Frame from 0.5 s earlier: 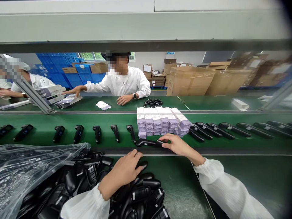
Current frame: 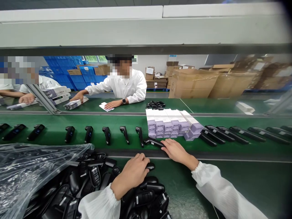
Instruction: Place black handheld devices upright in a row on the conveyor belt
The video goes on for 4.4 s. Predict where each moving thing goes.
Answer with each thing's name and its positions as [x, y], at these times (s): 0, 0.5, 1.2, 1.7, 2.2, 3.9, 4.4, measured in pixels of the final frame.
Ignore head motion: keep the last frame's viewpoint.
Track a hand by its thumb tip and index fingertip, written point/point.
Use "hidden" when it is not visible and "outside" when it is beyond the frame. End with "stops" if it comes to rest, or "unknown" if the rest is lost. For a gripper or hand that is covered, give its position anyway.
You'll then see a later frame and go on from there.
black handheld device: [154, 143] [129, 135] [143, 134] stops
black handheld device: [140, 135] [140, 135] [140, 135] [161, 133] [166, 132] [189, 132] [189, 132]
black plastic cover: hidden hidden hidden [156, 175] [152, 162] hidden [147, 150]
black plastic cover: hidden hidden hidden hidden [150, 148] [158, 138] hidden
left hand: [146, 169]/[148, 165] [128, 167]/[132, 161] [144, 162]/[148, 156] [153, 178]/[157, 177] [156, 149]/[154, 151] unknown
right hand: [163, 147]/[160, 143] [132, 142]/[134, 141] [150, 158]/[148, 156] [169, 145]/[166, 134] [173, 140]/[169, 131] [161, 143]/[158, 140] [163, 140]/[161, 133]

